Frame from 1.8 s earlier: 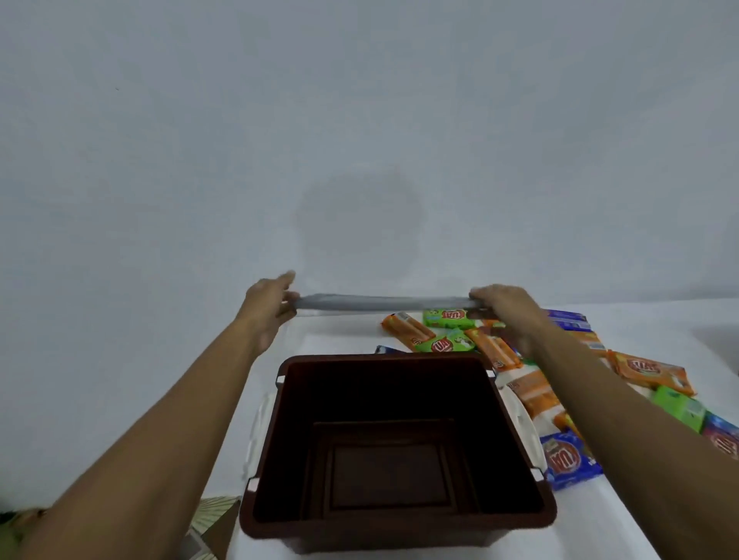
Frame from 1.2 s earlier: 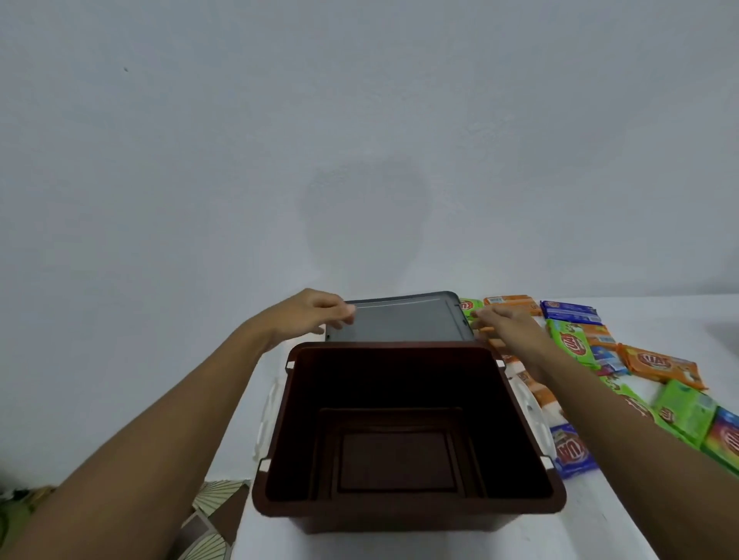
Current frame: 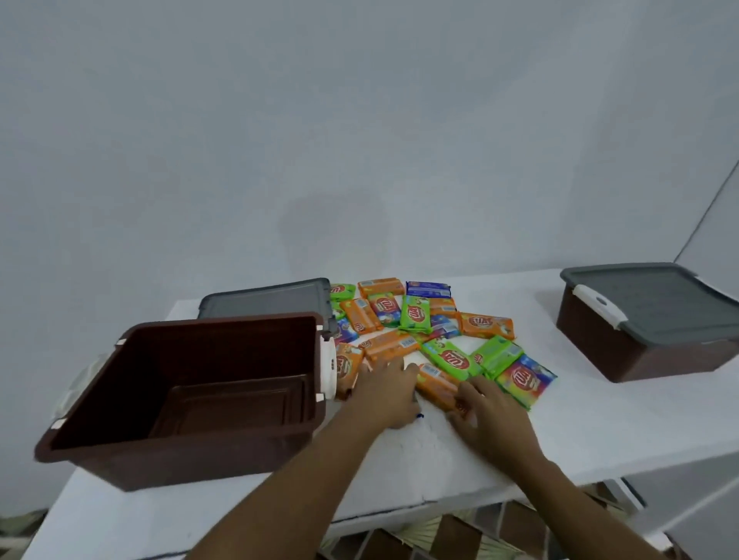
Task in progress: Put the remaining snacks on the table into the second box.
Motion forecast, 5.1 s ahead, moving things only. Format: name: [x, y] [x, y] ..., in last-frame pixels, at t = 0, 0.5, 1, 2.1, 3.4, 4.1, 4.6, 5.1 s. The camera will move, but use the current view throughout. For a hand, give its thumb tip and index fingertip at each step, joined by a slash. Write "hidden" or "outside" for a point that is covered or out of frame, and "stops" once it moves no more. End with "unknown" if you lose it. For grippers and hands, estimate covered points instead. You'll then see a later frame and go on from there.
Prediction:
orange snack pack: [439, 387] [460, 383] [463, 386] [339, 302] [279, 386] stops
orange snack pack: [390, 345] [390, 345] [396, 337] [208, 350] [212, 391] stops
left hand: [418, 402]/[413, 370] [419, 371]/[401, 345] [394, 335]/[388, 333] [203, 344]/[211, 333] [203, 394]/[221, 371] [359, 331]/[362, 319] [441, 345]/[434, 320] [436, 333]/[404, 302]
right hand: [447, 413]/[455, 394] [475, 392]/[489, 371] [473, 390]/[491, 362] [334, 282]/[330, 262] [271, 394]/[266, 361] [451, 386]/[455, 354] [453, 387]/[465, 363] [453, 389]/[466, 367]

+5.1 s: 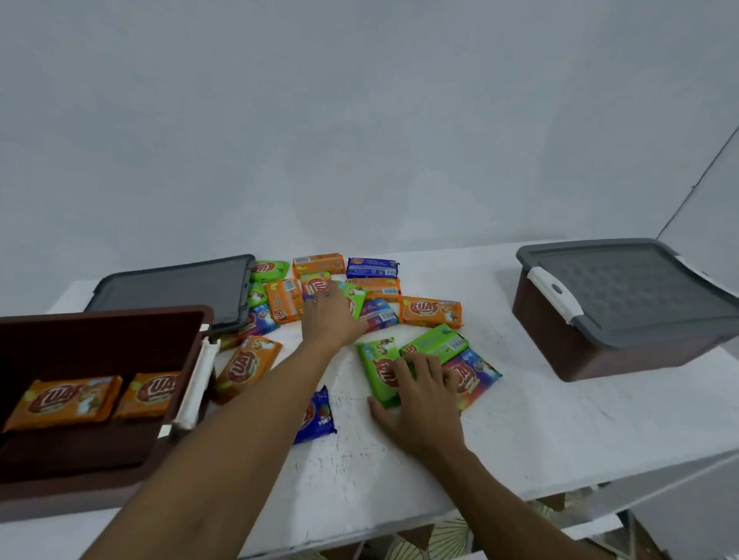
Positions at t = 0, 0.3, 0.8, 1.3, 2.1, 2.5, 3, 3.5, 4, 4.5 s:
green snack pack: [383, 369] [381, 375] [357, 359] [127, 345] [113, 449] [127, 452] stops
green snack pack: [350, 300] [342, 314] [235, 327] [42, 414] [42, 455] [19, 460] stops
left hand: [366, 324]/[332, 286] [340, 315]/[328, 282] [229, 312]/[231, 295] [15, 398]/[49, 391] [33, 458]/[82, 436] [50, 420]/[75, 418] [67, 373]/[108, 367] [294, 347]/[309, 334] [380, 372]/[379, 336] [370, 316]/[365, 313]
right hand: [368, 396]/[391, 367] [368, 396]/[387, 356] [340, 369]/[358, 351] [125, 322]/[115, 294] [139, 440]/[121, 426] [133, 415]/[120, 408] [132, 366]/[133, 367] [424, 407]/[450, 371] [435, 395]/[465, 361] [442, 396]/[473, 353]

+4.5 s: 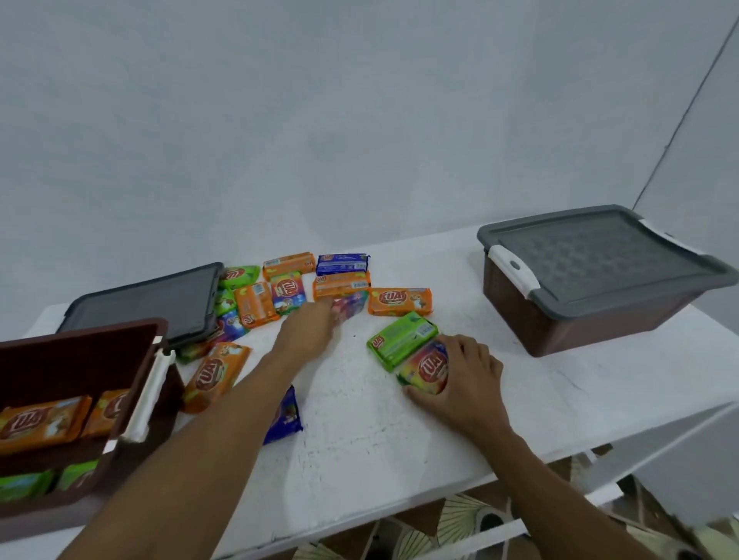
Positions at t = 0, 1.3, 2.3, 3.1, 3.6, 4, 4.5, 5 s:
rainbow snack pack: [428, 367] [423, 387] [126, 396] [129, 403] [106, 410] [112, 408] stops
rainbow snack pack: [344, 307] [293, 327] [22, 406] [43, 420] [38, 421] [25, 423] stops
blue snack pack: [283, 417] [283, 417] [283, 417] [283, 417] [283, 417] [250, 425] [317, 408] [313, 401]
green snack pack: [402, 338] [402, 338] [402, 338] [402, 338] [402, 338] [402, 338] [402, 338] [408, 358]
left hand: [336, 311]/[332, 309] [297, 354]/[288, 305] [1, 442]/[24, 381] [24, 447]/[57, 389] [17, 445]/[44, 395] [85, 356]/[94, 341] [305, 374]/[306, 352] [328, 419]/[322, 368]
right hand: [407, 384]/[440, 337] [409, 427]/[417, 371] [78, 430]/[100, 373] [106, 420]/[124, 387] [76, 400]/[99, 388] [219, 421]/[220, 394] [360, 384]/[355, 357] [382, 396]/[399, 362]

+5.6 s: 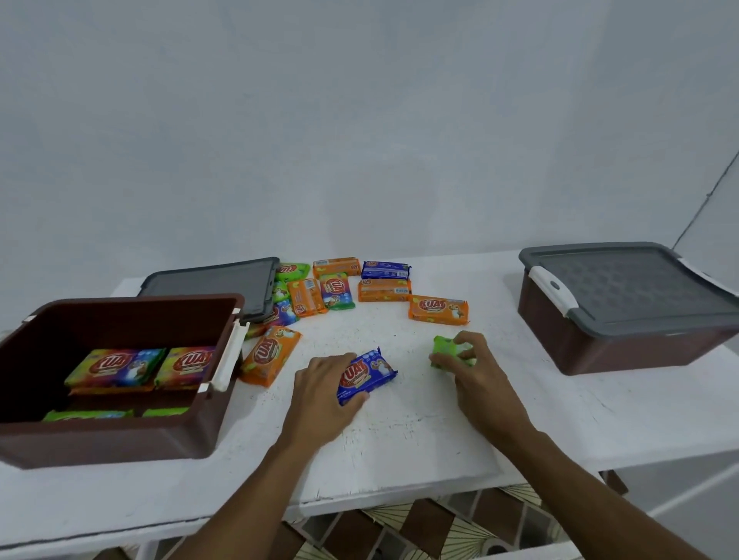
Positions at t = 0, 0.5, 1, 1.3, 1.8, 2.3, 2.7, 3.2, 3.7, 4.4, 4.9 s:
blue snack pack: [361, 375] [366, 378] [367, 380] [366, 379] [366, 376] [342, 311] [103, 355] [80, 413] stops
green snack pack: [451, 352] [448, 347] [450, 365] [442, 366] [431, 358] [409, 355] [231, 308] [158, 411] [168, 412] stops
left hand: [371, 390]/[350, 349] [370, 393]/[355, 348] [367, 396]/[352, 346] [367, 394]/[350, 349] [374, 391]/[354, 352] [361, 328]/[345, 284] [144, 339]/[133, 347] [93, 401]/[115, 400] [107, 376]/[127, 373] [303, 314]/[311, 305] [387, 315]/[387, 286]
right hand: [451, 382]/[433, 358] [459, 333]/[464, 330] [454, 363]/[472, 337] [454, 359]/[444, 341] [423, 392]/[417, 369] [395, 350]/[411, 337] [187, 278]/[214, 295] [160, 405]/[167, 400] [158, 387]/[179, 373] [391, 341]/[394, 322] [436, 340]/[453, 321]

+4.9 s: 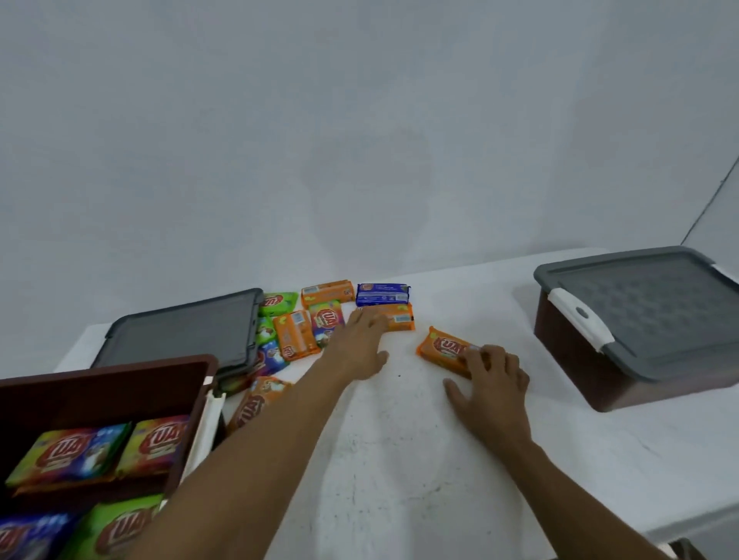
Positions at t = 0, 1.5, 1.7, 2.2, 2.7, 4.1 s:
orange snack pack: [450, 351] [404, 354] [318, 337] [139, 416] [157, 435] [155, 436]
orange snack pack: [387, 318] [321, 333] [220, 344] [77, 454] [76, 453] [56, 450]
left hand: [388, 352]/[385, 316] [330, 358]/[314, 311] [222, 378]/[214, 327] [49, 490]/[80, 433] [64, 469]/[110, 410] [363, 355]/[353, 330]
right hand: [447, 380]/[463, 353] [385, 373]/[415, 346] [284, 361]/[318, 328] [108, 455]/[136, 410] [141, 444]/[157, 411] [396, 334]/[402, 302]

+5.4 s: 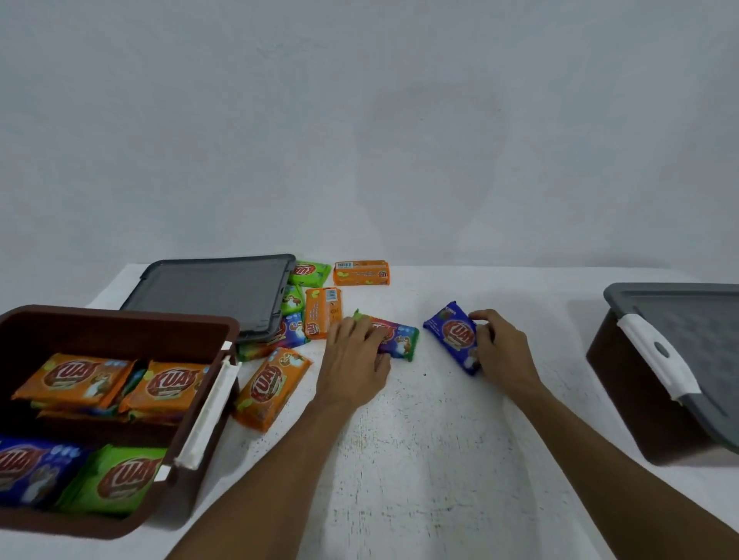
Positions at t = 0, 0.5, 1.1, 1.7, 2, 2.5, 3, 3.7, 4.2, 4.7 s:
rainbow snack pack: [387, 336] [391, 341] [177, 329] [36, 449] [29, 453] [3, 469] outside stops
blue snack pack: [456, 335] [455, 344] [310, 328] [109, 458] [110, 465] [97, 481] [116, 487] stops
orange snack pack: [322, 312] [322, 312] [322, 312] [322, 312] [322, 312] [322, 312] [322, 312] [333, 317] [341, 320] [353, 325]
left hand: [388, 352]/[381, 333] [395, 364]/[385, 320] [184, 363]/[198, 298] [40, 434]/[60, 428] [39, 438]/[42, 440] [19, 459]/[66, 445] [36, 423]/[56, 424] [308, 348]/[306, 339] [372, 365]/[359, 334] [359, 350]/[351, 317]
right hand: [477, 324]/[476, 313] [452, 375]/[476, 337] [278, 359]/[328, 316] [93, 458]/[134, 430] [112, 442]/[121, 429] [126, 448]/[105, 443] [130, 419]/[120, 417] [416, 390]/[383, 389] [447, 355]/[424, 353] [391, 297]/[372, 268]

